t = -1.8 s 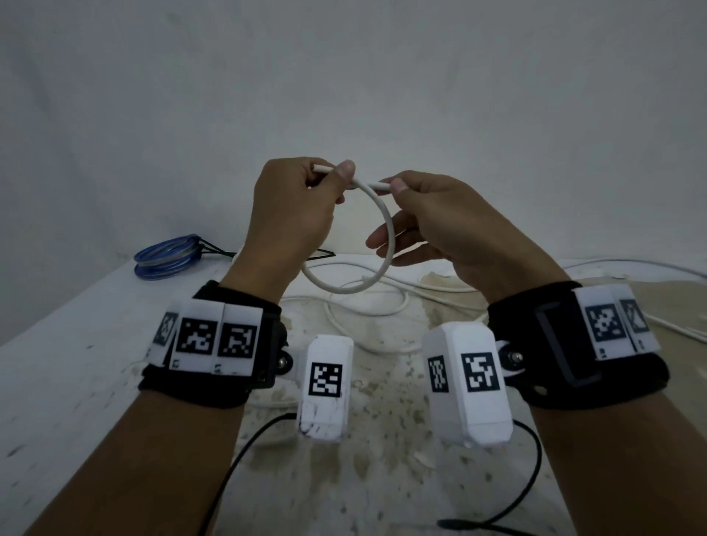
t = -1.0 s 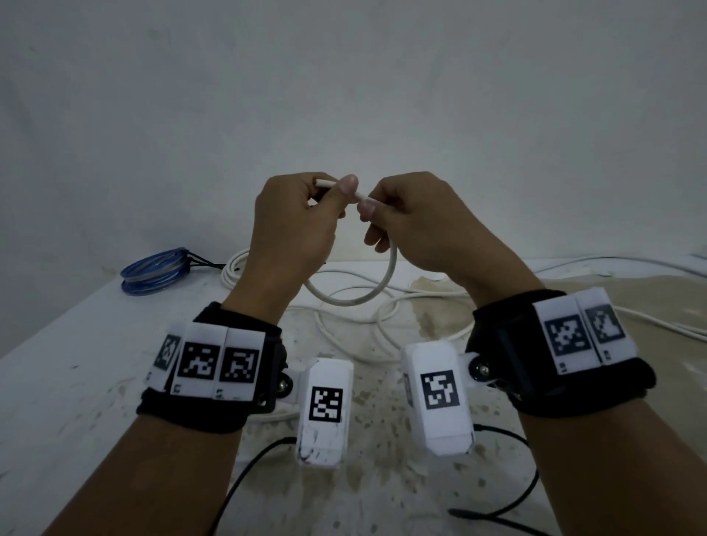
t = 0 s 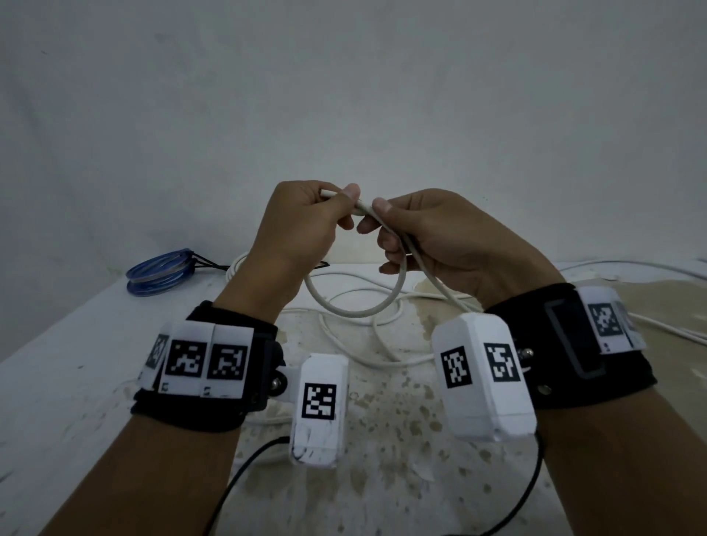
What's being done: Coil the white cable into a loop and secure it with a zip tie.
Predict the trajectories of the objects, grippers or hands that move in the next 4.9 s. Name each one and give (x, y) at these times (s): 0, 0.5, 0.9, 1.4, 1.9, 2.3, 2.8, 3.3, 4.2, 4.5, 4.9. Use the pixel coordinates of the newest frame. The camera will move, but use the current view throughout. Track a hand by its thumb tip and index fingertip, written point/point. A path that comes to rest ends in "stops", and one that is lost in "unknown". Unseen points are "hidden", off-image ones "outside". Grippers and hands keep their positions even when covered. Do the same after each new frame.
short white cable: (356, 259) (346, 257) (356, 254) (398, 220) (566, 111) (706, 101) (483, 159) (373, 194) (352, 202) (339, 197) (346, 209)
left hand: (350, 183)/(359, 212) (340, 179)/(351, 206) (358, 178)/(367, 206) (311, 182)/(329, 215) (486, 202)/(517, 204) (549, 96)/(592, 106) (428, 85)/(441, 94) (336, 89)/(364, 126) (366, 53)/(380, 113) (333, 46)/(351, 105) (335, 52)/(367, 111)
right hand: (371, 201)/(359, 232) (377, 207)/(363, 236) (372, 196)/(362, 232) (429, 156)/(428, 188) (692, 32)/(668, 63) outside (578, 91)/(563, 133) (442, 130)/(431, 175) (426, 141)/(440, 141) (413, 135)/(413, 199) (407, 173)/(369, 198)

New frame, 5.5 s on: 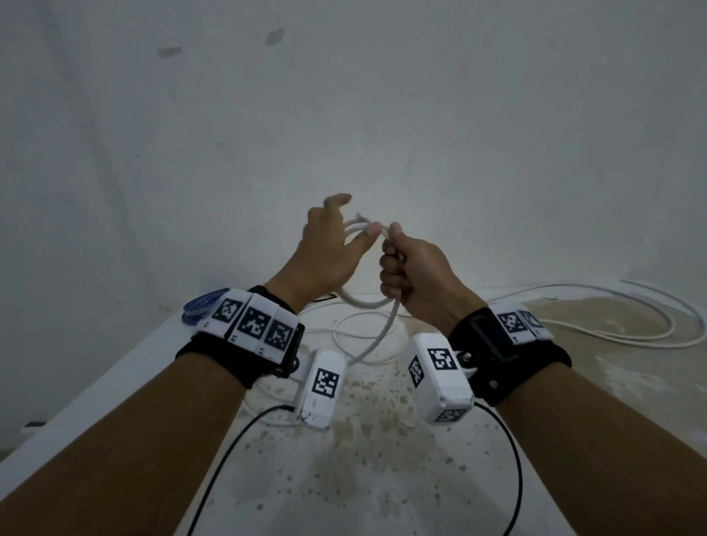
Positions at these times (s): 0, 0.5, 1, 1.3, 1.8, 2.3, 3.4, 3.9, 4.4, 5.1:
short white cable: (367, 265) (390, 232) (373, 244) (364, 257) (363, 269) (364, 275) (358, 301) (358, 313) (380, 331) (517, 361)
left hand: (372, 222)/(355, 214) (332, 244)/(344, 251) (334, 217)/(352, 228) (340, 215)/(361, 213) (337, 227)/(358, 226) (301, 236)/(315, 241) (361, 247)/(367, 257) (365, 257)/(374, 272) (380, 274)/(376, 290) (526, 300)/(523, 320)
right hand: (394, 222)/(397, 250) (438, 214)/(422, 235) (409, 228)/(400, 253) (390, 241)/(389, 264) (384, 249)/(383, 266) (390, 254)/(392, 267) (374, 266)/(376, 287) (383, 272)/(377, 292) (398, 287)/(390, 308) (542, 311)/(551, 331)

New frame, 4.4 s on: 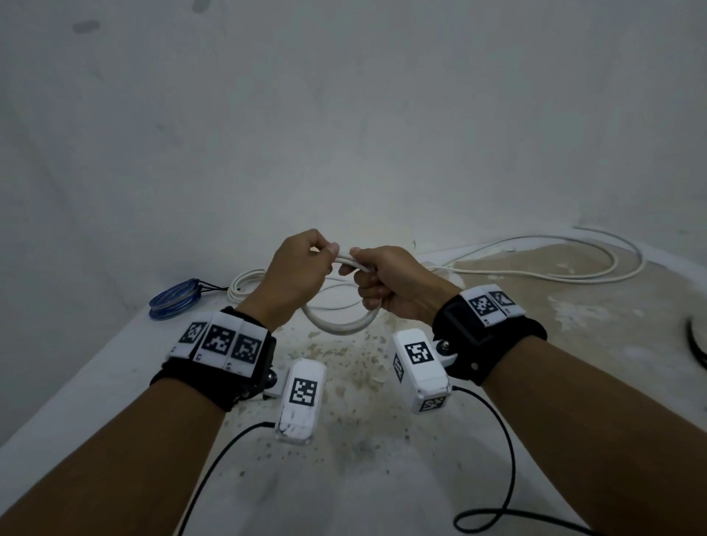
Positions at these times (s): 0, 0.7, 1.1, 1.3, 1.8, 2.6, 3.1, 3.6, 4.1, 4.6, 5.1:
short white cable: (340, 295) (469, 306) (567, 334) (565, 339) (531, 332) (352, 295) (336, 278) (338, 279) (311, 275) (320, 270) (314, 269)
black zip tie: hidden outside outside outside outside (348, 244) (349, 243) (345, 232) (314, 243) (328, 243) (318, 247)
left hand: (335, 241)/(333, 257) (472, 248)/(470, 267) (570, 270)/(569, 295) (569, 276)/(564, 298) (533, 271)/(531, 292) (347, 247)/(348, 263) (331, 235)/(339, 244) (337, 235)/(340, 253) (308, 234)/(314, 247) (317, 226)/(323, 239) (309, 226)/(317, 241)
right hand: (353, 251)/(347, 272) (488, 257)/(496, 273) outside outside outside (352, 248)/(347, 246) (335, 238)/(336, 236) (334, 236)/(339, 238) (325, 246)/(314, 227) (331, 206)/(336, 227) (326, 228)/(329, 243)

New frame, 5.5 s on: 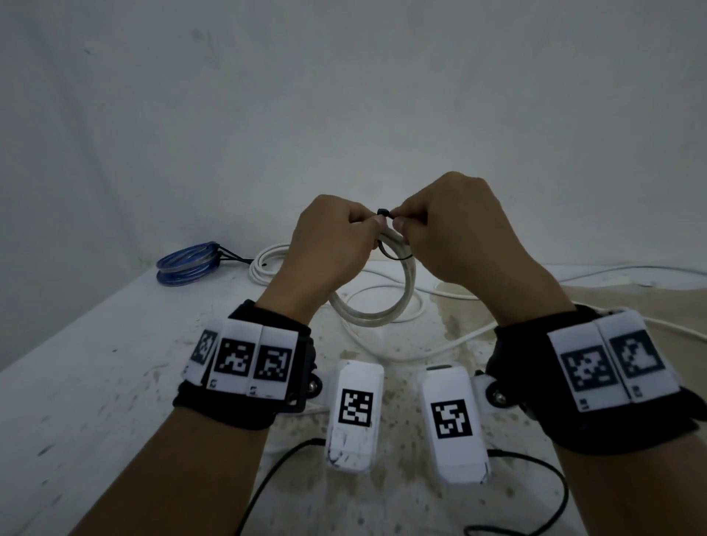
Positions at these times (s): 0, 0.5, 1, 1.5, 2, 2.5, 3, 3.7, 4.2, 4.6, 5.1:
short white cable: (372, 276) (369, 283) (386, 285) (411, 302) (421, 287) (436, 289) (427, 286) (410, 275) (409, 281) (416, 284) (419, 292)
black zip tie: (392, 241) (399, 251) (405, 237) (443, 235) (436, 205) (460, 203) (452, 200) (413, 209) (409, 181) (433, 185) (443, 198)
left hand: (381, 213)/(388, 240) (393, 224)/(397, 239) (401, 219)/(410, 236) (429, 234)/(435, 255) (412, 215)/(431, 240) (441, 216)/(432, 253) (428, 210)/(430, 241) (399, 196)/(415, 216) (394, 199)/(399, 207) (406, 210)/(414, 238) (419, 219)/(424, 249)
right hand: (391, 211)/(387, 221) (390, 214)/(399, 227) (409, 211)/(406, 222) (449, 198)/(447, 203) (431, 185)/(438, 215) (450, 178)/(464, 200) (447, 178)/(451, 202) (411, 212)/(426, 203) (403, 222)/(412, 210) (416, 199)/(429, 214) (423, 204)/(440, 221)

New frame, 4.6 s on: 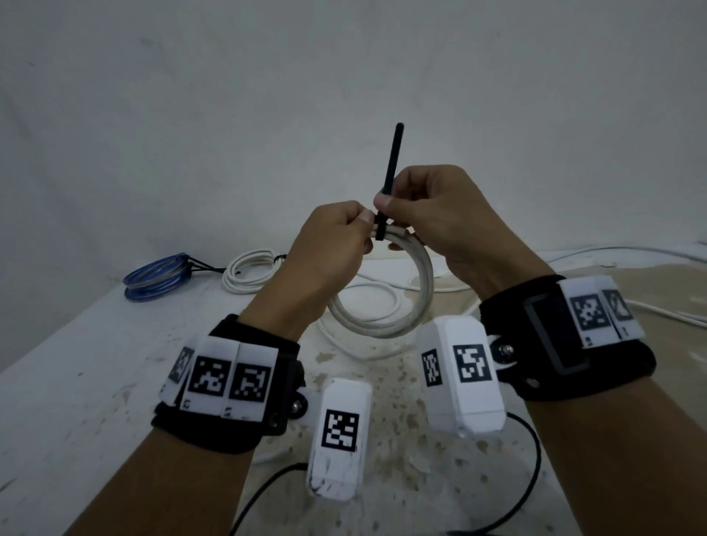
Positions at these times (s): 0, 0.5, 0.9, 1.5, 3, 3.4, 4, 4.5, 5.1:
short white cable: (381, 282) (385, 290) (388, 294) (384, 295) (329, 264) (250, 241) (232, 265) (238, 264) (248, 265)
black zip tie: (390, 182) (401, 194) (400, 201) (398, 203) (387, 216) (315, 219) (296, 231) (318, 241) (298, 250)
left hand: (366, 209)/(375, 236) (379, 217)/(386, 247) (383, 224)/(392, 247) (383, 224)/(390, 247) (285, 235)/(310, 251) (210, 259)/(224, 271) (190, 310)/(202, 316) (193, 312)/(204, 320) (238, 316)/(245, 325)
right hand: (375, 198)/(388, 211) (384, 202)/(400, 217) (385, 205)/(399, 220) (384, 207)/(398, 221) (363, 237)/(360, 245) (289, 225)/(290, 238) (269, 269)/(281, 271) (268, 275)/(278, 265) (373, 258)/(380, 262)

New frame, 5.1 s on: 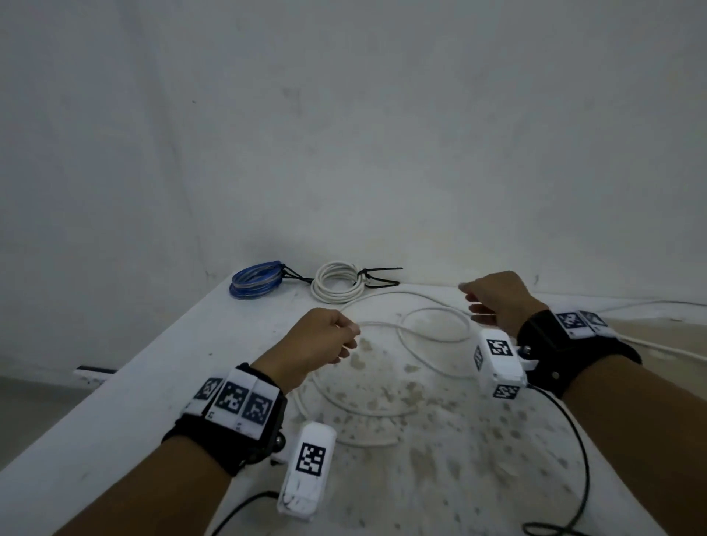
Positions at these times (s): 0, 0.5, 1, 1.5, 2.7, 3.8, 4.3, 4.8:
long white cable: (442, 372) (442, 372) (456, 379) (454, 383) (354, 405) (494, 389) (500, 303) (444, 410)
left hand: (356, 325)/(358, 333) (342, 369)/(309, 350) (333, 383)/(332, 391) (440, 312)/(461, 319) (311, 306)/(327, 312) (411, 341)/(424, 350) (416, 197)/(432, 199) (305, 360)/(293, 356)
right hand: (460, 288)/(468, 293) (490, 372)/(502, 373) (493, 396)/(509, 399) (495, 388)/(518, 416) (384, 388)/(405, 420) (624, 379)/(625, 399) outside (659, 368)/(653, 379)

